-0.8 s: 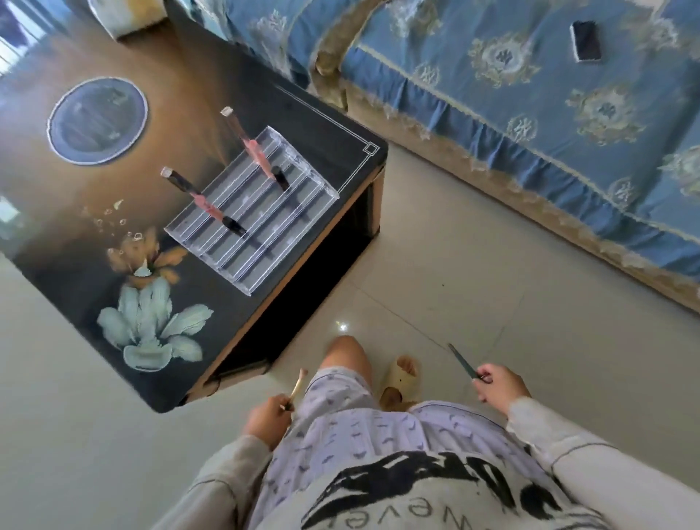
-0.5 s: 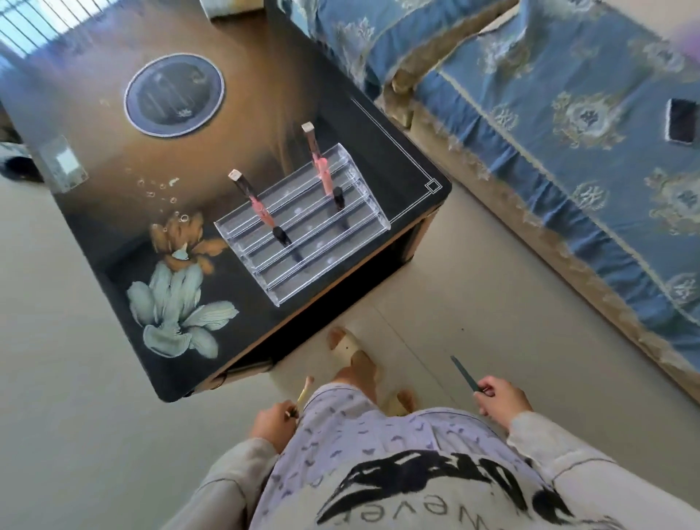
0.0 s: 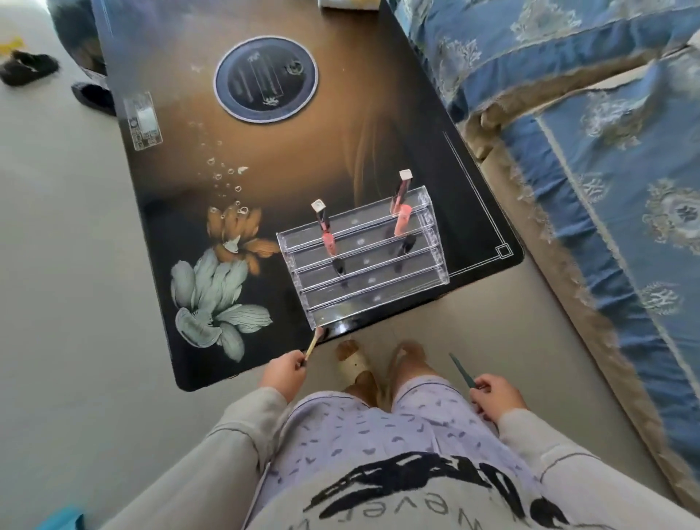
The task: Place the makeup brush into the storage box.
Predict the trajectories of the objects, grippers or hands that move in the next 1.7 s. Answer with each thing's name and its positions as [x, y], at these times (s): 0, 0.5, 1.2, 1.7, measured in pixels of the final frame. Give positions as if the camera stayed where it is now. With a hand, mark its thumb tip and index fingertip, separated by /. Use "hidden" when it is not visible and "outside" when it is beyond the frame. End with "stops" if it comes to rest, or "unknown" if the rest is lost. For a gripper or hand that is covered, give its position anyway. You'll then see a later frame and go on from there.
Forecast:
makeup brush with gold ferrule: [311, 348] [354, 315] [394, 272] [390, 275]
dark green makeup brush: [465, 375] [458, 313] [492, 311] [447, 302]
left hand: [299, 368]/[306, 374] [328, 320]/[333, 317] [371, 281]/[376, 279] [364, 293]/[367, 276]
right hand: [473, 393]/[472, 389] [468, 327]/[467, 324] [508, 324]/[502, 324] [459, 304]/[453, 301]

